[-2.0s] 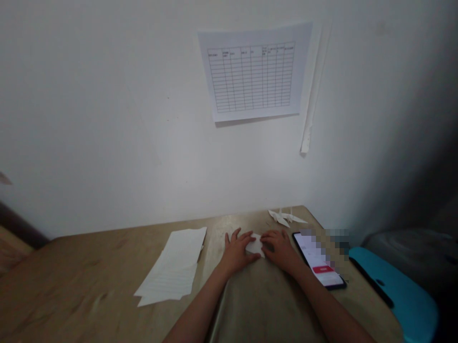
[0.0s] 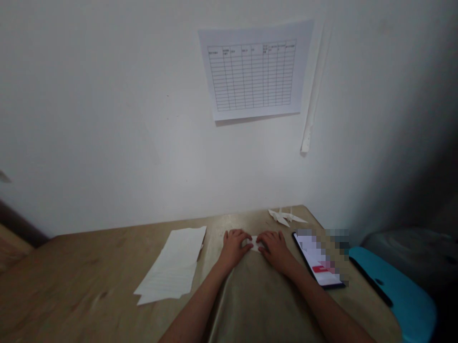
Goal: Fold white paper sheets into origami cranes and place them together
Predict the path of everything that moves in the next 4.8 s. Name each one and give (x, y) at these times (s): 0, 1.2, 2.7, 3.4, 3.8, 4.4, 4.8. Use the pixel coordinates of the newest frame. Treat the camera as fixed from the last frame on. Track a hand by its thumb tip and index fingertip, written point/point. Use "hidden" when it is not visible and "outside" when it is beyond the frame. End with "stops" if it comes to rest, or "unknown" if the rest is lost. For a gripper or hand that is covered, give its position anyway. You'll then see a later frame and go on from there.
left hand: (251, 246)/(252, 241) (253, 250)/(252, 246) (248, 249)/(252, 246) (248, 246)/(252, 244) (250, 248)/(252, 243) (258, 262)/(252, 243) (251, 250)/(252, 242)
right hand: (263, 248)/(257, 244) (258, 248)/(256, 247) (271, 257)/(258, 248) (265, 250)/(259, 247) (264, 250)/(258, 246) (265, 250)/(258, 243) (264, 245)/(259, 239)

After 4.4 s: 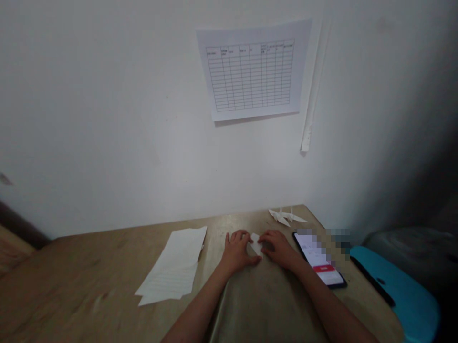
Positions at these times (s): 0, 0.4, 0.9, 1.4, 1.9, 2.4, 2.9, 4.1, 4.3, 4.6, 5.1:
left hand: (259, 262)/(253, 243) (252, 250)/(252, 243) (248, 243)/(252, 241) (253, 252)/(253, 241) (256, 259)/(253, 242) (251, 247)/(252, 243) (253, 251)/(253, 238) stops
right hand: (266, 251)/(258, 243) (265, 245)/(259, 239) (264, 238)/(262, 239) (263, 249)/(262, 240) (263, 259)/(261, 240) (262, 256)/(260, 237) (265, 246)/(261, 241) stops

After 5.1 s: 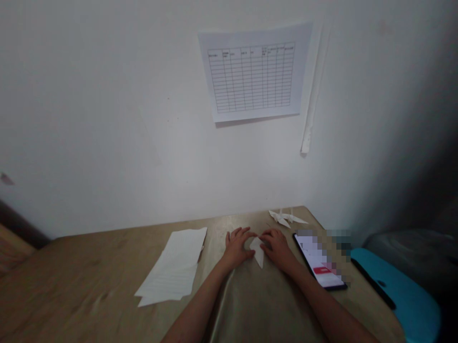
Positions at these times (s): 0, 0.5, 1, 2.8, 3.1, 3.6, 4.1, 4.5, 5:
left hand: (252, 254)/(256, 237) (250, 247)/(254, 242) (252, 252)/(253, 244) (253, 253)/(256, 248) (253, 253)/(254, 249) (252, 253)/(250, 250) (251, 253)/(251, 249) stops
right hand: (263, 245)/(259, 239) (263, 244)/(261, 243) (267, 245)/(264, 246) (266, 247)/(259, 248) (266, 247)/(261, 248) (267, 246)/(265, 248) (267, 246)/(263, 248) (265, 248)/(258, 249) (267, 247)/(265, 249)

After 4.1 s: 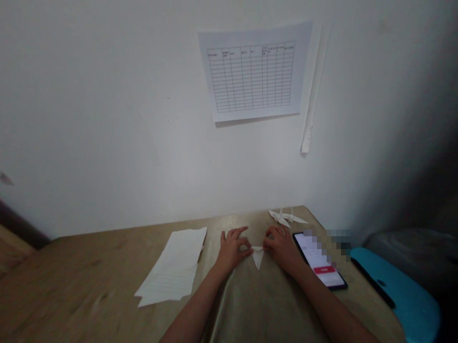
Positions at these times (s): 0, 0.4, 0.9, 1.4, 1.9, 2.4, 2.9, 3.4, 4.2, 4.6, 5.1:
left hand: (251, 253)/(252, 249) (253, 253)/(258, 250) (253, 253)/(255, 249) (252, 254)/(251, 251) (251, 249)/(247, 245) (252, 248)/(253, 244) (251, 247)/(253, 242) (253, 245)/(250, 246) (252, 251)/(253, 242) (253, 256)/(253, 242) (256, 260)/(253, 247)
right hand: (267, 246)/(264, 248) (265, 248)/(258, 249) (267, 247)/(265, 249) (267, 250)/(269, 250) (266, 247)/(263, 246) (264, 245)/(260, 242) (264, 246)/(254, 243) (265, 246)/(254, 242) (264, 241)/(259, 242) (270, 247)/(259, 246) (264, 257)/(260, 253)

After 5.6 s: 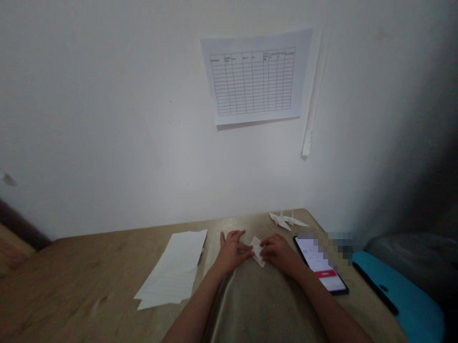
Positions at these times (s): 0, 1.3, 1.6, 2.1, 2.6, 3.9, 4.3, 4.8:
right hand: (264, 257)/(260, 257) (265, 247)/(259, 241) (265, 245)/(258, 239) (264, 244)/(259, 237) (266, 246)/(259, 237) (267, 246)/(259, 237) (269, 249)/(261, 238) (266, 250)/(261, 240)

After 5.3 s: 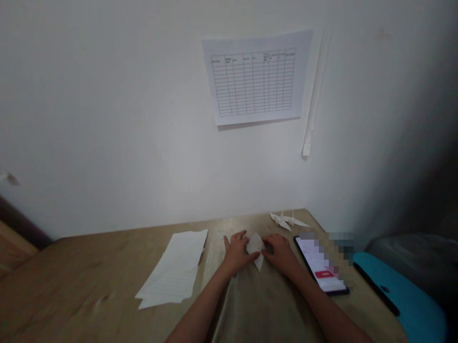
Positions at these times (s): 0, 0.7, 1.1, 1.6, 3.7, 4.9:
left hand: (257, 254)/(251, 243) (262, 270)/(252, 242) (257, 255)/(252, 247) (253, 245)/(254, 242) unknown

